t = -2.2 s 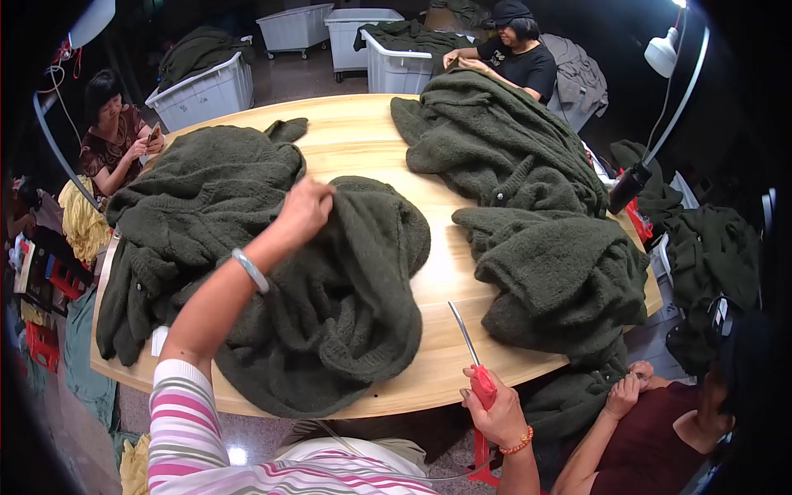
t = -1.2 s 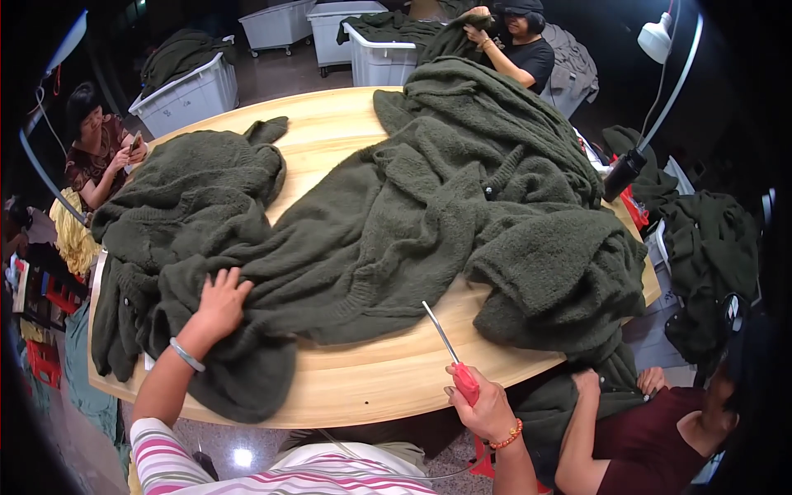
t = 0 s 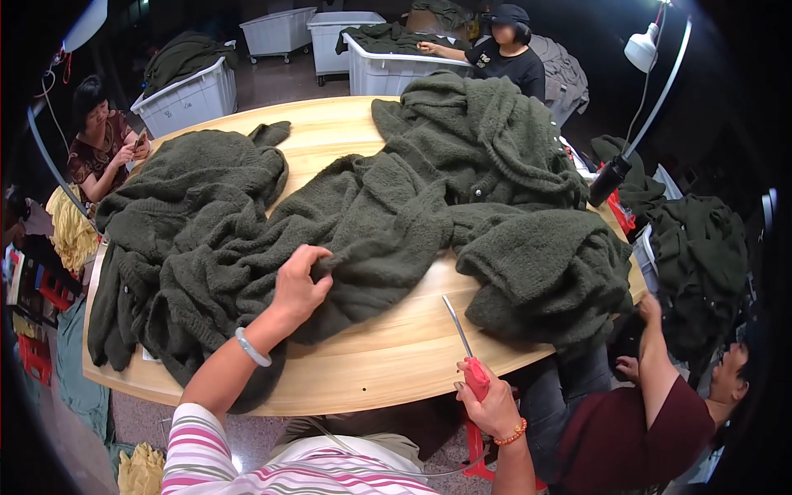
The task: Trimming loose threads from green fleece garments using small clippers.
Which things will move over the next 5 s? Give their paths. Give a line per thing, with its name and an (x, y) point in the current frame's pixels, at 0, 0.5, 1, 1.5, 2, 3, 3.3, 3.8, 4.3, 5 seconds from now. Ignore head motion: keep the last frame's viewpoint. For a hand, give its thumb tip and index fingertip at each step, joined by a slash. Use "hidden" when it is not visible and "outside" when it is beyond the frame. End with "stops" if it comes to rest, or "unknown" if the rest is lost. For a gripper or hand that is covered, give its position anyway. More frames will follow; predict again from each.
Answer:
red air blow gun with metal nozzle: (476, 377) (490, 374) (491, 366) (496, 376) (485, 396) (464, 423) (460, 422) (461, 441) (461, 441) (443, 463)
green fleece cardigan: (316, 247) (336, 275) (322, 282) (328, 290) (326, 289) (319, 292) (316, 295) (313, 296) (311, 300) (303, 296)
left hand: (328, 276)/(329, 258) (432, 334)/(440, 310) (396, 311)/(398, 292) (436, 317)/(444, 300) (430, 325)/(433, 318) (414, 349)/(414, 343) (411, 355)/(415, 344) (405, 379)/(407, 371) (400, 383)/(402, 372) (374, 389)/(381, 387)
right hand: (461, 386)/(464, 366) (477, 383)/(479, 364) (481, 376)/(484, 358) (487, 389)/(490, 369) (476, 408)/(483, 390) (456, 435)/(462, 415) (451, 433)/(458, 413) (451, 452)/(459, 432) (449, 454)/(456, 434) (437, 474)/(441, 457)

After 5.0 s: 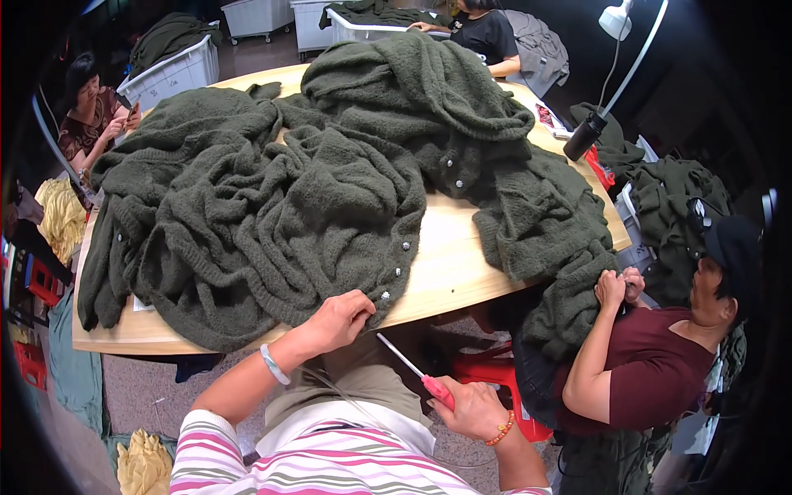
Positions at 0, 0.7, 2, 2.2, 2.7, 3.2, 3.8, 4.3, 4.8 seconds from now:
red air blow gun with metal nozzle: (438, 391) (461, 353) (451, 351) (449, 369) (441, 382) (450, 362) (424, 327) (421, 312) (405, 309)
green fleece cardigan: (291, 235) (300, 233) (300, 233) (300, 233) (300, 233) (285, 236) (210, 182) (189, 192) (167, 192)
left hand: (363, 316)/(369, 312) (403, 287)/(408, 252) (399, 287)/(408, 261) (400, 285)/(409, 259) (378, 322)/(392, 293) (296, 299)/(279, 245) (114, 114)/(123, 86) (204, 194)/(186, 152) (187, 236)/(193, 224)
right hand: (434, 404)/(436, 385) (453, 365)/(459, 346) (443, 364)/(449, 350) (441, 384)/(446, 365) (439, 395)/(440, 375) (441, 374)/(441, 356) (418, 341)/(417, 324) (413, 324)/(414, 312) (400, 321)/(401, 311)

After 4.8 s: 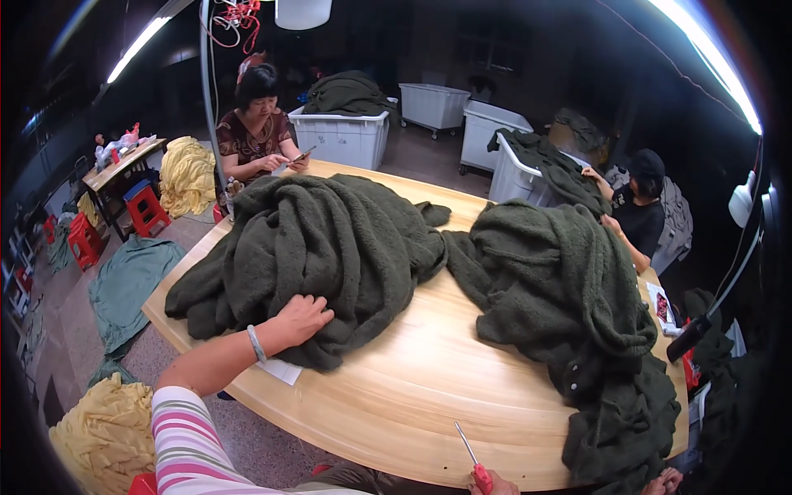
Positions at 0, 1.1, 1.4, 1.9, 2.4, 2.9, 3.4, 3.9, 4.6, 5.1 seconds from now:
red air blow gun with metal nozzle: (483, 478) (494, 469) (490, 463) (497, 460) (499, 459) stops
green fleece cardigan: (316, 266) (289, 245) (281, 255) stops
left hand: (318, 320)/(330, 313) (210, 244)/(208, 237) (257, 265)/(250, 265) outside unknown
right hand: (473, 486)/(477, 477) (479, 475)/(481, 466) (475, 471)/(478, 465) (480, 470)/(479, 466) (482, 467)/(482, 471) (483, 467)/(482, 467) (487, 464)/(483, 467) (484, 466)/(484, 462) stops

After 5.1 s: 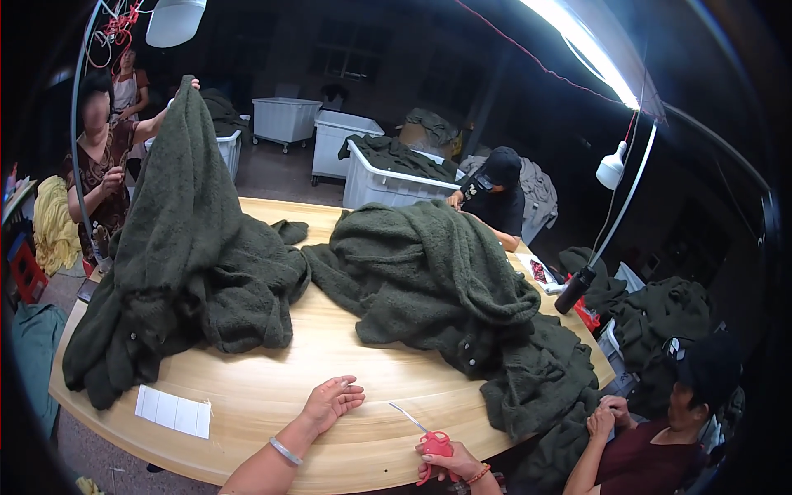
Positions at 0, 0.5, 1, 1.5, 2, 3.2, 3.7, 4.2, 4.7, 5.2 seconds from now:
red air blow gun with metal nozzle: (436, 447) (422, 432) (414, 430) (411, 432) (408, 428) (374, 465) (373, 464) (404, 463) (458, 446) (506, 405)
bundle of green fleece cardigans: (433, 272) (433, 272) (433, 272) (433, 272) (433, 272) (433, 272) (403, 283) (413, 299) (426, 305) (423, 305)
right hand: (425, 458)/(418, 451) (422, 457)/(417, 449) (415, 461)/(412, 451) (412, 464)/(409, 452) (412, 463)/(408, 451) (363, 476)/(358, 461) (364, 475)/(357, 460) (394, 474)/(384, 460) (452, 456)/(442, 443) (500, 413)/(490, 403)

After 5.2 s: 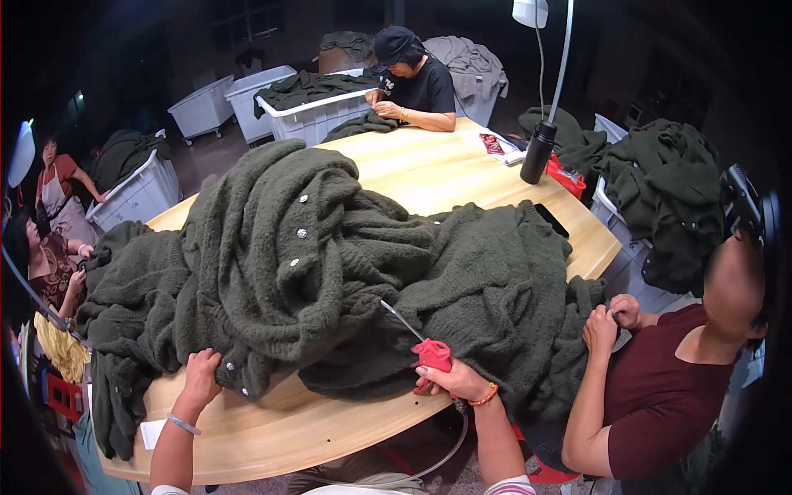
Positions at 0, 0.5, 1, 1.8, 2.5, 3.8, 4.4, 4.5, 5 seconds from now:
red air blow gun with metal nozzle: (433, 356) (450, 345) (468, 314) (451, 345) (440, 366) hidden (303, 415) (295, 413) (302, 391)
bundle of green fleece cardigans: (291, 257) (293, 263) (279, 269) (225, 284) (185, 308) (206, 324) (202, 329) (198, 332) (196, 320)
left hand: (220, 379)/(221, 363) (230, 381)/(230, 365) (253, 389)/(252, 374) (235, 426)/(234, 397) (217, 352)/(221, 347) (257, 401)/(252, 392) (257, 401)/(250, 393) (255, 407)/(249, 398) (255, 410)/(249, 400)
right hand: (419, 372)/(413, 355) (435, 359)/(431, 344) (454, 323)/(458, 323) (433, 359)/(436, 338) (429, 394)/(431, 365) (362, 448)/(364, 418) (299, 430)/(293, 406) (289, 427)/(282, 404) (295, 408)/(299, 400)

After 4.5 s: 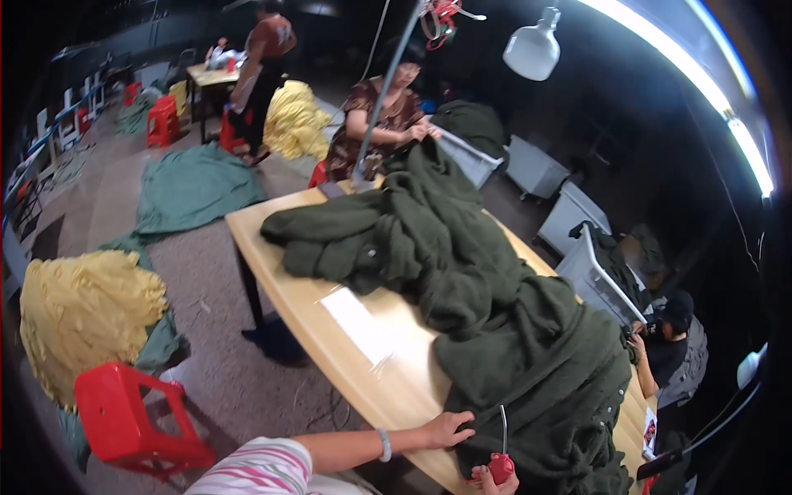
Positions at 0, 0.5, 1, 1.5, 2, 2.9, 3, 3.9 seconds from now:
red air blow gun with metal nozzle: (501, 468) (506, 459) (506, 459) (500, 461) (493, 458) (500, 487) (500, 487) (470, 480)
bundle of green fleece cardigans: (538, 377) (546, 374) (547, 374) (549, 376) (546, 384) (556, 391) (555, 391) (545, 385)
left hand: (473, 433)/(470, 422) (470, 434)/(468, 423) (469, 434)/(467, 422) (464, 432)/(462, 424) (454, 425)/(449, 421) (468, 393)/(480, 386) (473, 393)/(485, 389) (489, 390)/(491, 389)
right hand: (483, 469)/(496, 454) (492, 462)/(489, 457) (491, 465)/(488, 457) (487, 465)/(485, 457) (481, 461)/(477, 453) (487, 488)/(488, 480) (487, 488)/(489, 480) (462, 488)/(474, 480)

